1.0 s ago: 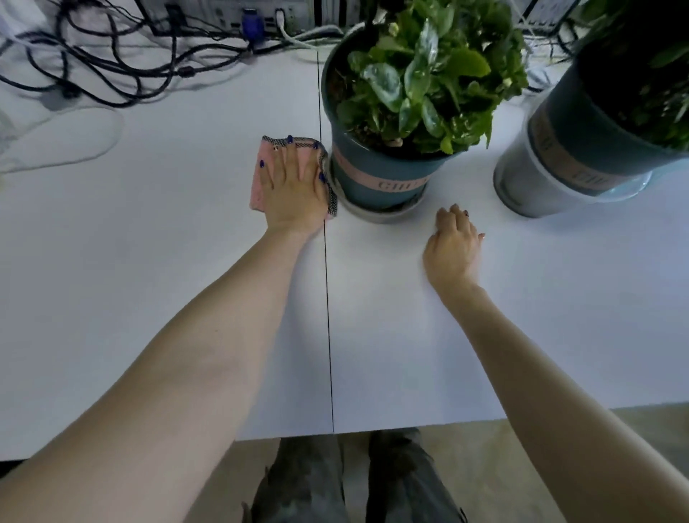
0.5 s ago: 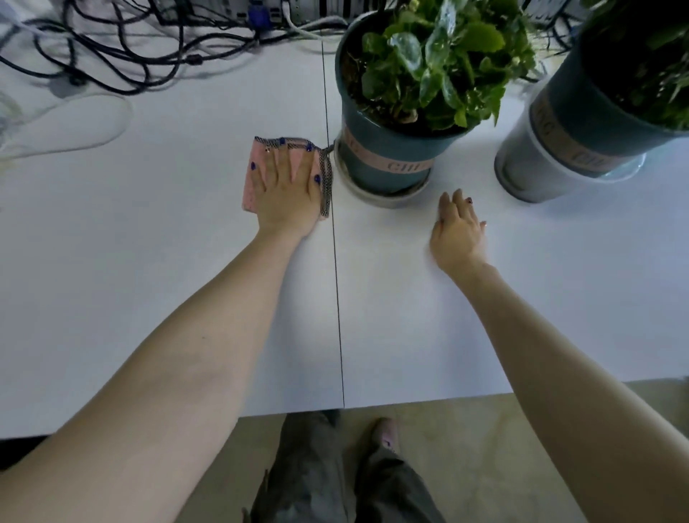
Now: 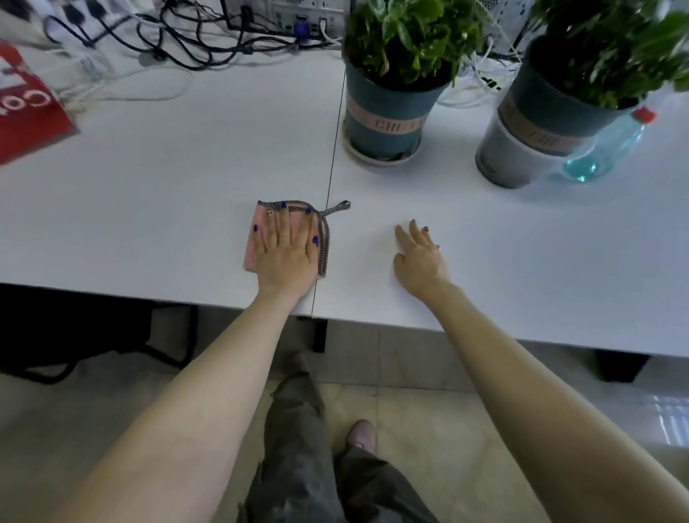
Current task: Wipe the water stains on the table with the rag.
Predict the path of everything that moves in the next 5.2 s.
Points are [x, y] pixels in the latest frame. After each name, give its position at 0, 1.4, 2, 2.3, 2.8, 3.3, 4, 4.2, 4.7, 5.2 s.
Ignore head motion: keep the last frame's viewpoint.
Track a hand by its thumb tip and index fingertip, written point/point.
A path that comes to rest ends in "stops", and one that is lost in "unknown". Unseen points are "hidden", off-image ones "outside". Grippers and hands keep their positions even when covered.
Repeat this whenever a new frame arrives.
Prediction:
pink rag with dark trim: [286, 238] [419, 242] [444, 193] [448, 151] [452, 129] [437, 203] [486, 294] [509, 254] [573, 215] [588, 278]
left hand: [311, 237]/[304, 209] [344, 239]/[348, 210] [341, 175]/[333, 154] [343, 164]/[339, 143] [333, 165]/[335, 145] [377, 216]/[365, 186] [457, 259]/[448, 233] [473, 253]/[468, 227] [484, 245]/[481, 222] [517, 253]/[514, 227]
right hand: [405, 253]/[401, 224] [386, 248]/[418, 221] [423, 198]/[430, 176] [428, 154]/[437, 137] [427, 132]/[437, 114] [414, 214]/[423, 185] [471, 317]/[458, 279] [487, 270]/[483, 238] [551, 219]/[559, 198] [546, 310]/[562, 258]

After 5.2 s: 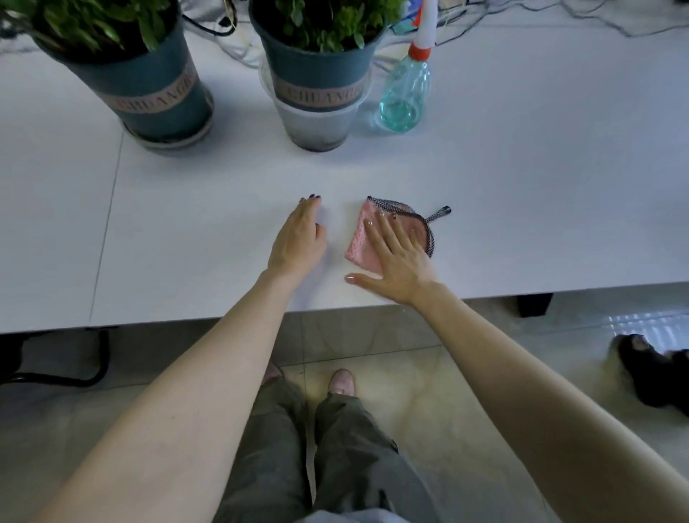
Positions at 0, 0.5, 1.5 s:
pink rag with dark trim: [390, 235] [383, 263] [363, 193]
left hand: [311, 221]/[314, 194] [354, 214]/[359, 202] [358, 204]/[358, 171]
right hand: [348, 274]/[370, 218] [379, 281]/[356, 258] [367, 203]/[380, 166]

